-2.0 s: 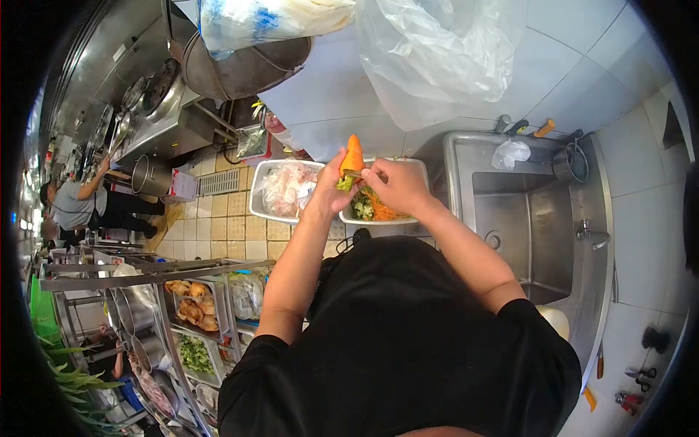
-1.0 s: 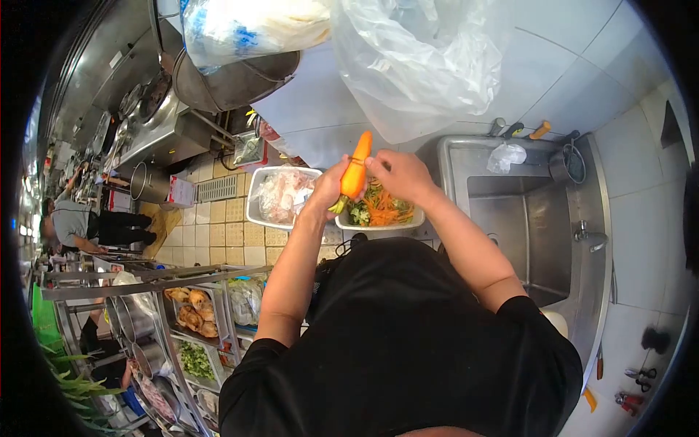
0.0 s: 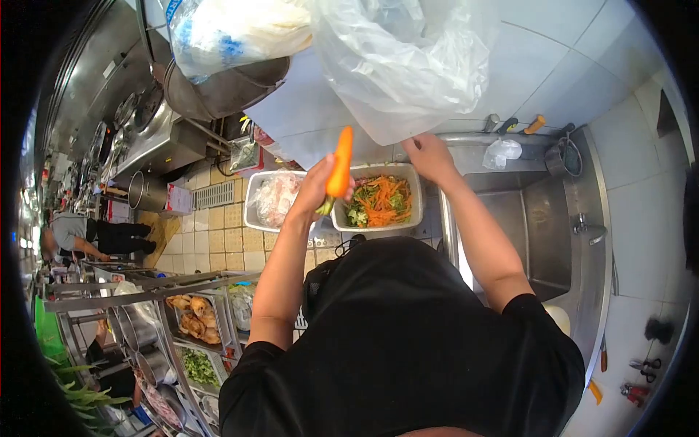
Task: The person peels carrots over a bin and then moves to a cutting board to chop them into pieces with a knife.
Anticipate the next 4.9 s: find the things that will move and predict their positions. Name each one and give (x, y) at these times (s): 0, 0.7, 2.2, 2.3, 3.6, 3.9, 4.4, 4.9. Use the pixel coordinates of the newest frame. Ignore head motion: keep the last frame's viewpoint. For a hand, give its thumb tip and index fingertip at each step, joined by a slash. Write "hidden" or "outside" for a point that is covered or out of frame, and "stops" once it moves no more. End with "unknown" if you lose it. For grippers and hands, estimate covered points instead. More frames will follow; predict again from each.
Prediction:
large carrot: (341, 166) (350, 177) (348, 178) (350, 181) (335, 168) (343, 164) (336, 167) (340, 173)
metal vegetable peeler: hidden hidden (357, 163) (371, 150) (361, 143) (346, 171) (372, 142) hidden
left hand: (341, 159)/(354, 155) (340, 163)/(361, 169) (340, 163)/(358, 173) (341, 166)/(358, 176) (324, 154)/(347, 154) (333, 152)/(354, 154) (326, 154)/(344, 167) (328, 157)/(350, 176)
right hand: (402, 139)/(409, 149) (386, 140)/(392, 144) (366, 171)/(374, 176) (375, 157)/(383, 163) (370, 147)/(377, 151) (355, 171)/(369, 177) (379, 143)/(385, 148) (389, 133)/(394, 134)

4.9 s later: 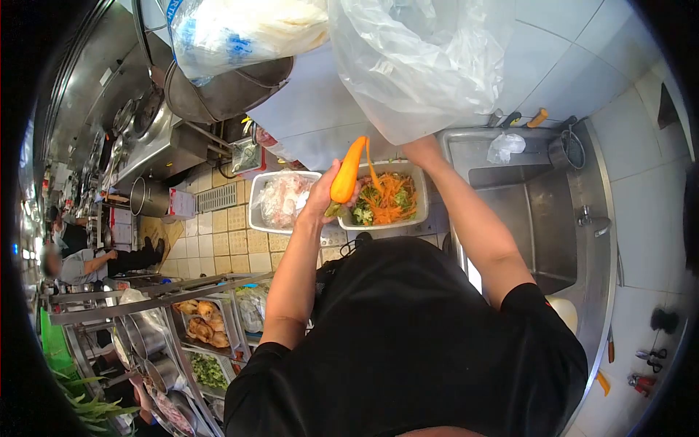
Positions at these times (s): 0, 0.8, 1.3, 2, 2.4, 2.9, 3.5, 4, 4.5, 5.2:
large carrot: (347, 173) (348, 166) (355, 153) (346, 148) (335, 152) (336, 145) (339, 154) (350, 149) (333, 162) (503, 234)
metal vegetable peeler: hidden hidden (355, 167) (342, 166) (374, 124) (340, 151) (380, 127) (396, 132) hidden hidden
left hand: (334, 157)/(358, 176) (339, 154)/(357, 165) (345, 143)/(362, 151) (336, 139)/(353, 147) (327, 142)/(345, 150) (329, 136)/(343, 151) (333, 145)/(349, 138) (348, 162)/(352, 141) (336, 160)/(336, 153) (504, 240)/(502, 223)
right hand: (394, 131)/(399, 131) (389, 128)/(391, 116) (365, 166)/(377, 170) (352, 164)/(364, 170) (378, 129)/(391, 140) (346, 151)/(358, 163) (384, 133)/(393, 142) (404, 135)/(411, 140) (570, 269)/(568, 269) (655, 352)/(659, 347)

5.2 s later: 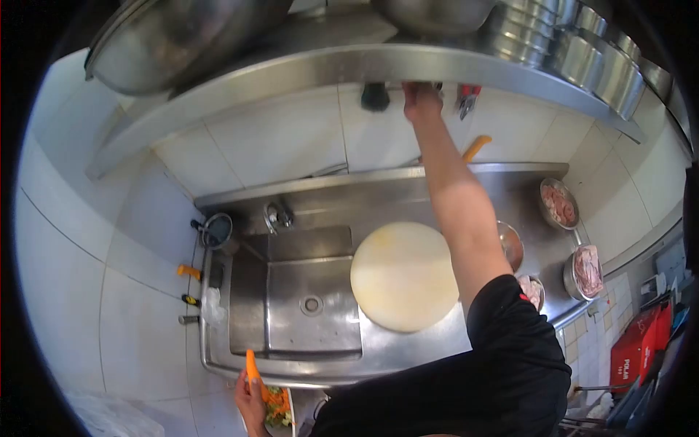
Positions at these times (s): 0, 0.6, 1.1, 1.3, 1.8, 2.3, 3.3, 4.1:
large carrot: (253, 374) (274, 341) (372, 262) (376, 260) (399, 294) (399, 294) (399, 294) (451, 307)
cleaver with wooden handle: (411, 163) (411, 163) (411, 163) (411, 163) (410, 155) (464, 258) (468, 323) (503, 324)
left hand: (255, 378)/(248, 369) (270, 341)/(273, 338) (371, 256)/(368, 265) (378, 256)/(373, 264) (388, 286)/(383, 283) (392, 299)/(390, 287) (424, 293)/(429, 268) (458, 312)/(449, 299)
right hand: (426, 79)/(419, 72) (459, 295)/(462, 294) (453, 235)/(455, 235) (430, 175)/(432, 182) (429, 133)/(428, 141) (499, 252)/(496, 250) (454, 370)/(456, 365) (472, 378)/(475, 372)

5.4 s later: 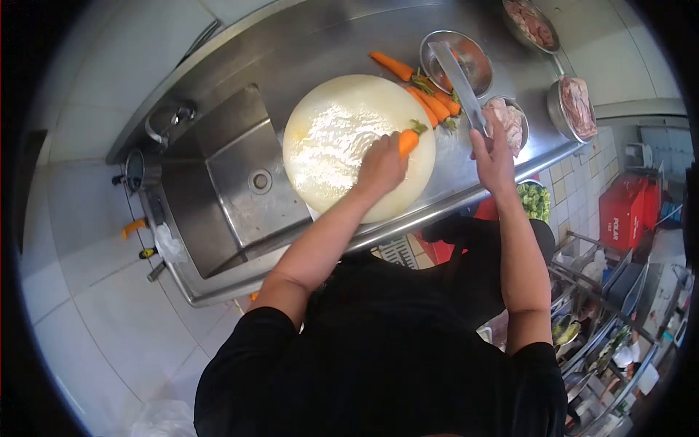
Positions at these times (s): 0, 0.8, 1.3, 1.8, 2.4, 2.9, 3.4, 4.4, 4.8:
large carrot: (401, 147) (285, 195) (284, 192) (283, 197) (274, 166) (287, 191) (286, 193) (313, 179) (336, 192)
cleaver with wooden handle: (459, 85) (298, 130) (303, 155) (360, 196) (424, 151) (372, 131) (283, 136) (342, 126) (379, 149)
left hand: (405, 159)/(395, 136) (293, 196)/(285, 179) (283, 192)/(284, 167) (282, 193)/(287, 175) (286, 156)/(284, 144) (302, 180)/(296, 169) (301, 180)/(294, 169) (331, 179)/(316, 170) (340, 154)/(340, 150)
right hand: (475, 134)/(484, 120) (343, 161)/(329, 142) (342, 188)/(327, 168) (392, 224)/(373, 203) (451, 179)/(434, 159) (411, 161)/(392, 141) (324, 157)/(312, 140) (380, 165)/(371, 135) (413, 196)/(416, 163)

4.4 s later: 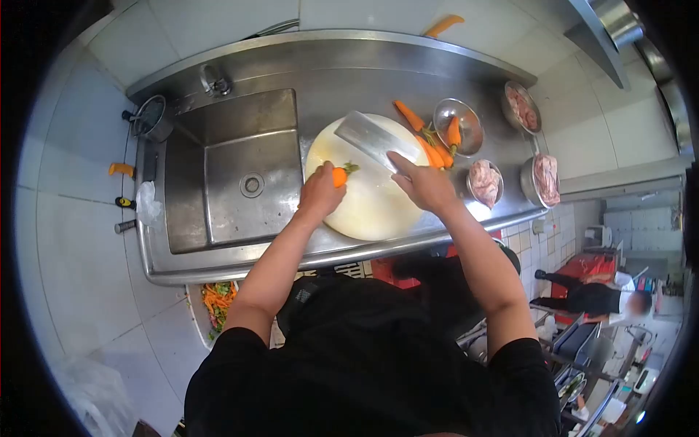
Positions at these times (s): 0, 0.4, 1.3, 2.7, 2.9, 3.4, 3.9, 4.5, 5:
large carrot: (332, 179) (349, 196) (354, 194) (357, 201) (346, 196) stops
cleaver with wooden handle: (376, 141) (395, 169) (388, 196) (382, 205) (430, 178) (418, 194) (422, 187) (423, 195) (430, 205)
carrot with green stem: (453, 132) (453, 132) (453, 132) (453, 132) (453, 132) (460, 131) (453, 107) (395, 100) (395, 100)
small steel bowl of pale raw meat: (484, 182) (484, 182) (484, 182) (484, 182) (484, 182) (484, 182) (484, 182) (484, 182) (514, 151)
left hand: (343, 187)/(332, 175) (364, 164)/(362, 163) (354, 195)/(354, 179) (355, 205)/(354, 188) (361, 183)/(357, 165) (470, 142)/(460, 122) (451, 103)/(447, 104) (467, 185)/(457, 184) (512, 168)/(502, 155)
right hand: (396, 179)/(394, 155) (413, 213)/(421, 187) (405, 237)/(408, 227) (395, 236)/(397, 231) (438, 216)/(440, 213) (435, 215)/(431, 213) (445, 215)/(438, 212) (438, 213)/(429, 205) (442, 221)/(432, 212)

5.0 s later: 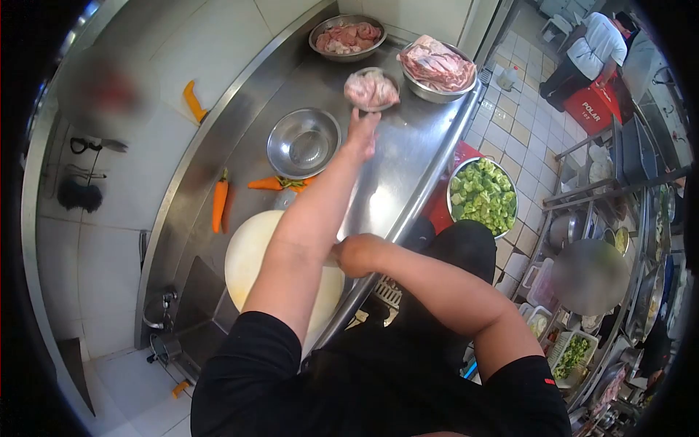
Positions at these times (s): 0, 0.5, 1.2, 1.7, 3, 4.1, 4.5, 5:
large carrot: (272, 315) (272, 315) (272, 315) (272, 309) (295, 302) (271, 289) (271, 289) (266, 265)
cleaver with wooden handle: (331, 258) (307, 254) (302, 254) (296, 246) (305, 286) (314, 234) (301, 238) (299, 241)
small steel bowl of pale raw meat: (371, 91) (369, 76) stops
green carrot stem end: (288, 284) (288, 284) (274, 328) hidden hidden hidden hidden hidden
left hand: (380, 114)/(365, 109) (232, 246)/(229, 240) (283, 330)/(278, 322) (274, 316)/(254, 292) (294, 319)/(283, 305) (318, 283)/(317, 278) (286, 367)/(284, 364) (275, 277)/(270, 260)
right hand: (353, 261)/(343, 256) (343, 257)/(346, 251) (332, 259)/(338, 250) (338, 264)/(339, 262) (340, 309)/(345, 304) (340, 247)/(346, 239) (328, 250)/(331, 237) (327, 256)/(331, 248)

